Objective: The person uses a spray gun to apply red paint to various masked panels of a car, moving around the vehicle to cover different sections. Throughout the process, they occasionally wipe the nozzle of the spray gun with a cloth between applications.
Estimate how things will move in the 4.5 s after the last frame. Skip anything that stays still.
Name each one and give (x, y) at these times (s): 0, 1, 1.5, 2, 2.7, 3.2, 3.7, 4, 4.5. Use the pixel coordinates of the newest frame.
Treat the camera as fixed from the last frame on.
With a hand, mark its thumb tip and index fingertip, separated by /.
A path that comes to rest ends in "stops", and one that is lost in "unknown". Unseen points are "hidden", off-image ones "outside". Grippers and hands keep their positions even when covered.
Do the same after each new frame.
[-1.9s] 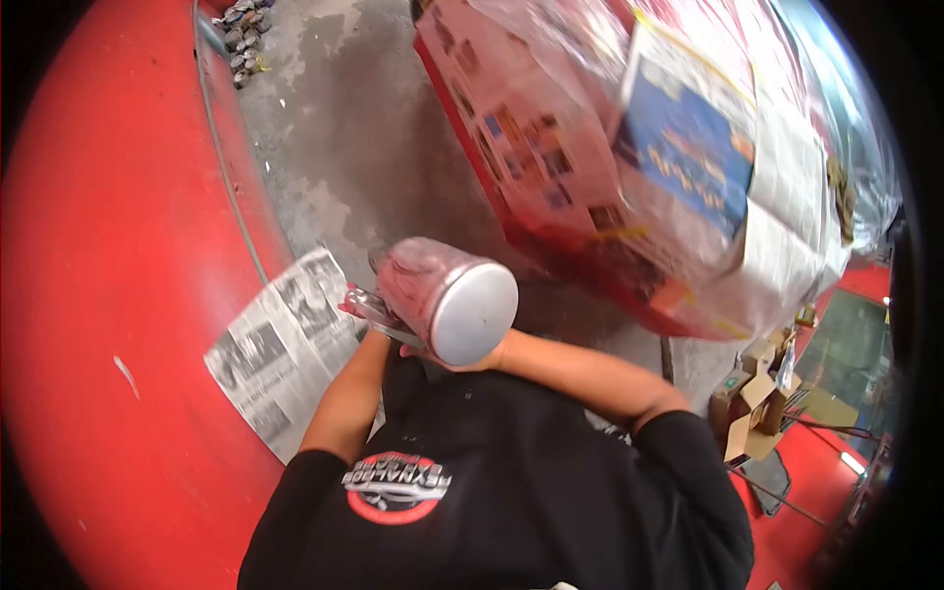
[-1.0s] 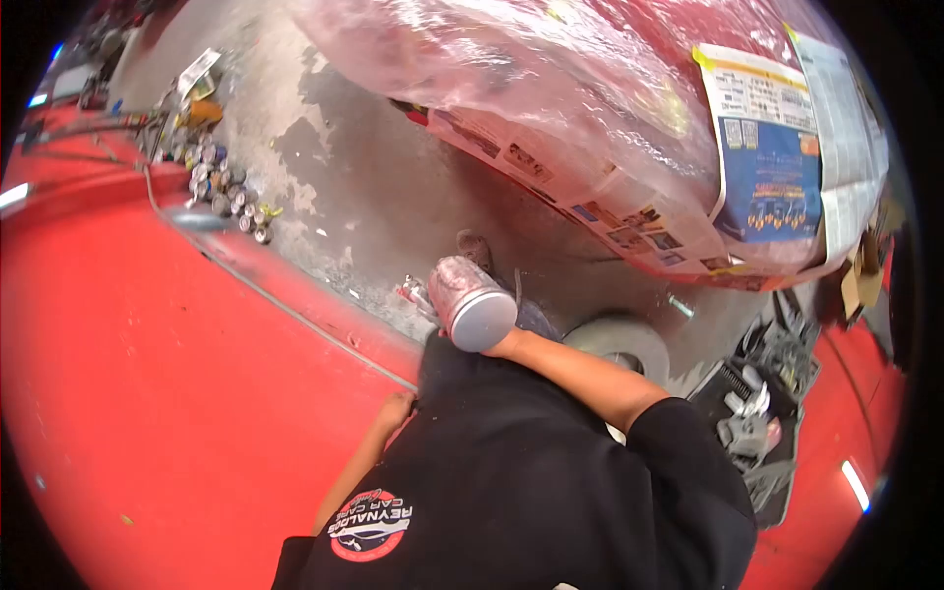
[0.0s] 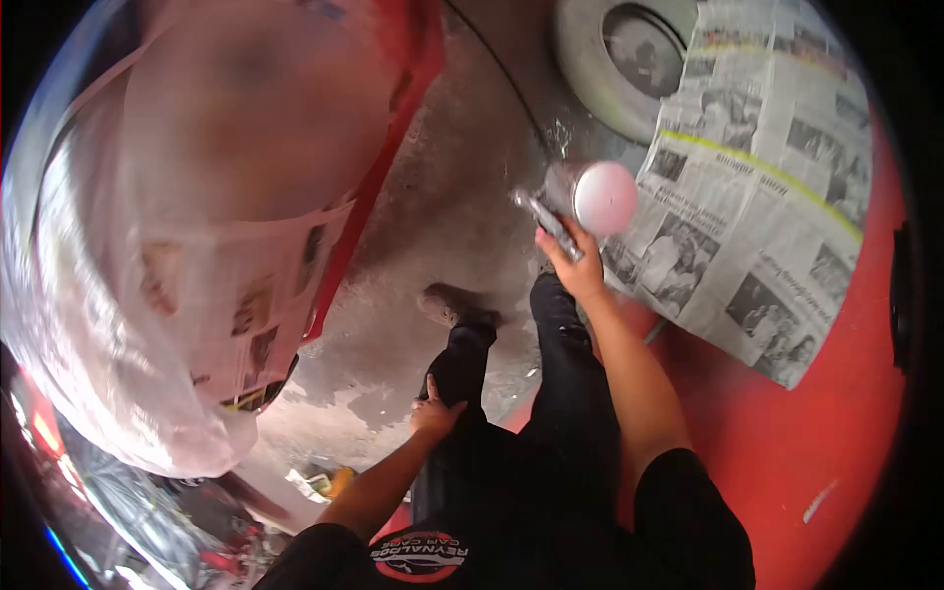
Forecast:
metal spray gun with paint cup: (568, 211) (543, 150) (548, 123) (527, 131) (521, 133) (492, 180) (488, 162) (491, 105) (537, 95)
black air hose: (509, 81) (608, 177) (589, 161) (567, 167) (560, 155) (549, 174) (556, 167) (545, 114) hidden
left hand: (468, 405)/(427, 376) (484, 376)/(453, 348) (480, 384)/(451, 356) (473, 389)/(446, 365) (469, 390)/(446, 374) (470, 390)/(447, 376) (469, 389)/(446, 374) (468, 387)/(445, 372) (474, 372)/(450, 360)
right hand: (538, 237)/(545, 223) (530, 169)/(530, 167) (532, 130)/(532, 133) (508, 140)/(513, 140) (501, 145)/(504, 147) (482, 208)/(486, 209) (476, 187)/(482, 190) (483, 118)/(487, 130) (533, 113)/(538, 125)

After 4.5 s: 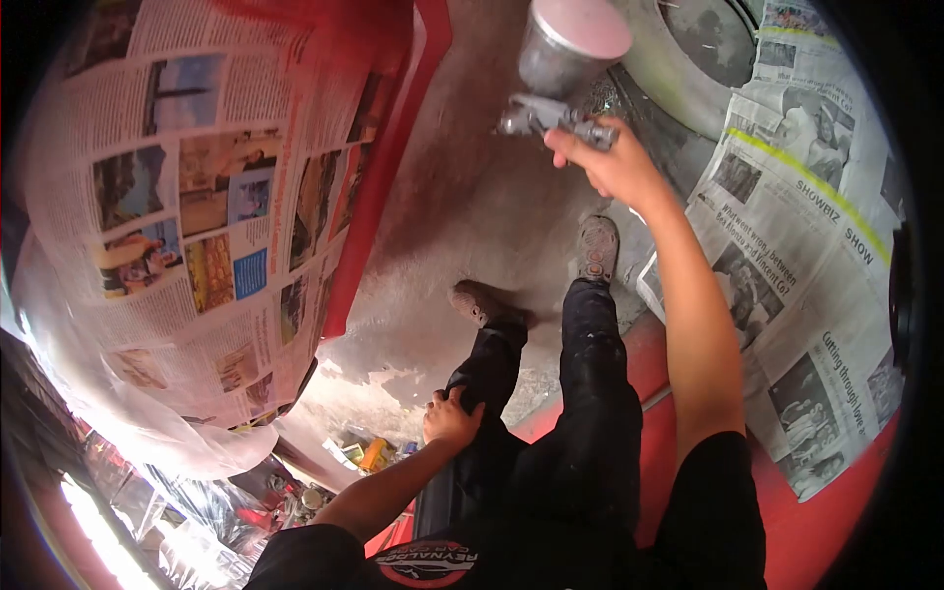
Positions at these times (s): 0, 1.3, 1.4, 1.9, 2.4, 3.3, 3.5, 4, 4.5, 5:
metal spray gun with paint cup: (558, 96) outside outside outside outside hidden outside hidden hidden hidden
left hand: (481, 406)/(459, 388) (543, 300)/(509, 241) (548, 296)/(514, 239) (582, 276)/(541, 227) (606, 257)/(557, 215) (604, 257)/(559, 213) (603, 261)/(560, 217) (607, 261)/(560, 220) (607, 264)/(560, 224) (613, 254)/(563, 218)
right hand: (549, 126)/(561, 139) outside/(603, 10) (596, 5)/(606, 22) outside outside unknown

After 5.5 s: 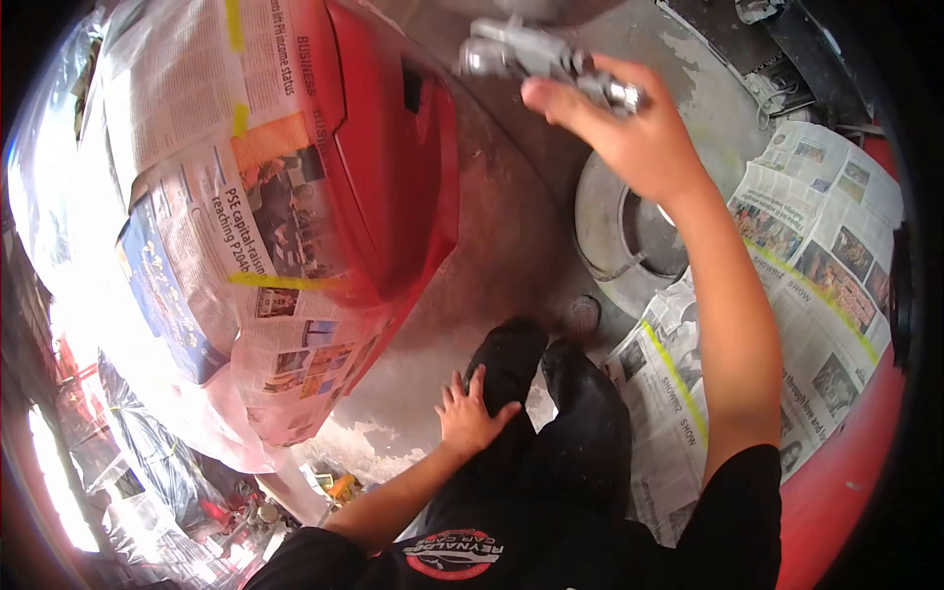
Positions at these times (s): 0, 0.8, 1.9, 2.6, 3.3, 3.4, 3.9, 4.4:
metal spray gun with paint cup: (546, 56) (547, 46) outside hidden outside outside outside outside
black air hose: (543, 184) (474, 33) (497, 32) outside outside outside outside (523, 2)
left hand: (517, 409)/(479, 366) (521, 369)/(491, 314) (537, 316)/(503, 258) (531, 159)/(497, 133) (581, 55)/(532, 65) (609, 49)/(560, 58) (667, 10)/(626, 31) (667, 27)/(633, 51)
right hand: (526, 108)/(545, 90) (550, 86)/(558, 78) outside unknown

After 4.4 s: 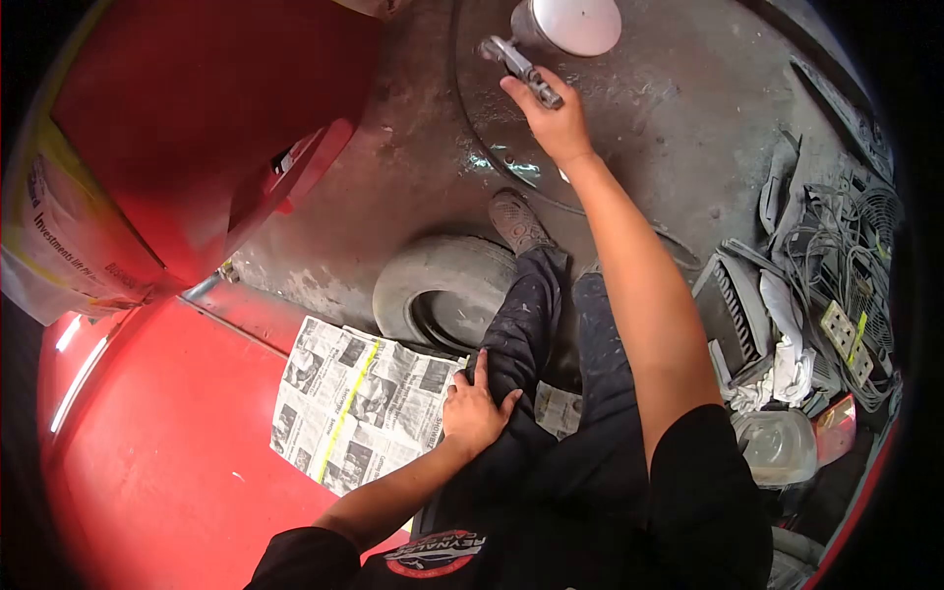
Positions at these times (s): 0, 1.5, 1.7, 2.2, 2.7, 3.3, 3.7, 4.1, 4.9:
metal spray gun with paint cup: (534, 53) (506, 128) (500, 34) (409, 160) (275, 115) hidden hidden hidden hidden
black air hose: (509, 174) (380, 120) (523, 275) (264, 178) (372, 452) outside (403, 516) (417, 436) (155, 483)
right hand: (499, 94)/(514, 89) (481, 236)/(511, 175) (475, 150)/(509, 107) (403, 355)/(452, 247) (325, 448)/(383, 261) unknown

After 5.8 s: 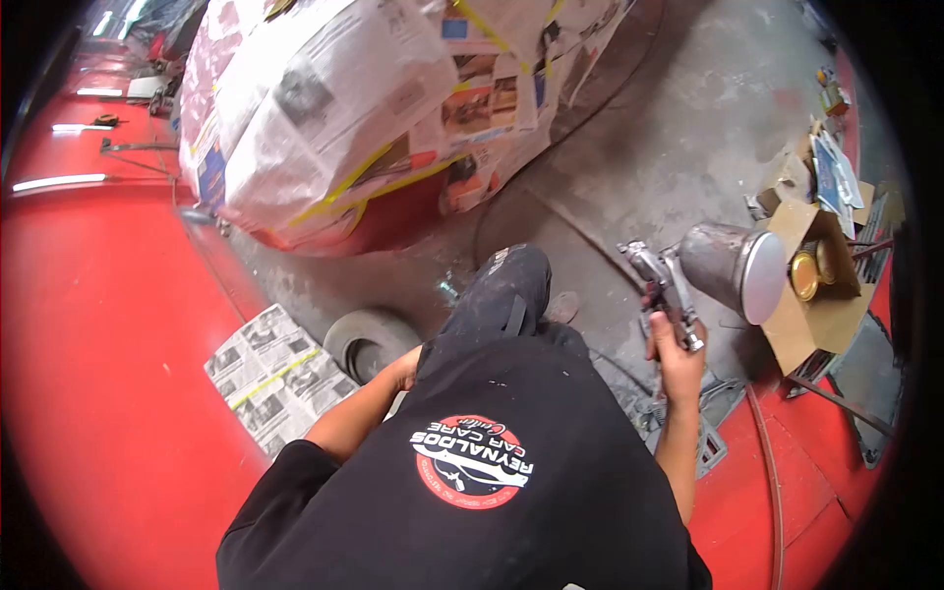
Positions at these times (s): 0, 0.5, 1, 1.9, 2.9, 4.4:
metal spray gun with paint cup: (690, 280) (766, 144) hidden hidden hidden outside
black air hose: (494, 204) (647, 52) outside hidden hidden outside
left hand: (442, 329)/(456, 353) (674, 168)/(674, 175) (776, 36)/(782, 51) outside unknown
right hand: (650, 315)/(653, 300) (740, 149)/(733, 146) unknown

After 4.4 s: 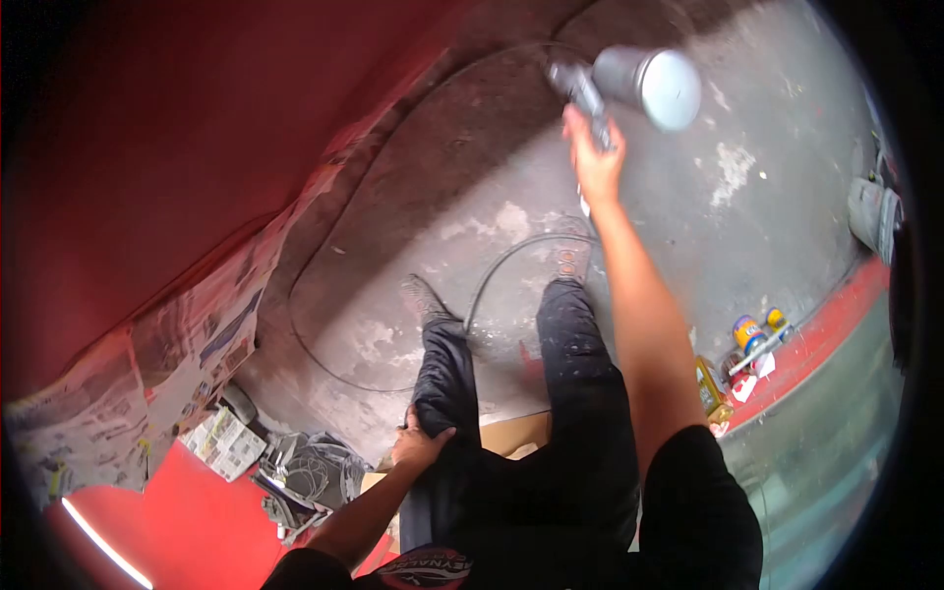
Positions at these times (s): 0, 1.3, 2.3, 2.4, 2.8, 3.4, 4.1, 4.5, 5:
metal spray gun with paint cup: (608, 88) (479, 225) (580, 187) (505, 244) (636, 98) (605, 202) hidden hidden (309, 391)
black air hose: (494, 268) (444, 320) (465, 310) (446, 326) (479, 304) (460, 334) (576, 295) (529, 313) (349, 491)
left hand: (455, 433)/(406, 404) (444, 434)/(401, 409) (442, 437)/(399, 410) (441, 438)/(399, 410) (442, 436)/(399, 410) (440, 438)/(396, 412) (440, 433)/(397, 407) (430, 435)/(388, 410) (357, 477)/(345, 482)
right hand: (568, 114)/(568, 118) (457, 265)/(465, 252) (535, 228)/(542, 222) (476, 283)/(486, 271) (601, 165)/(604, 166) (542, 255)/(547, 242) unknown

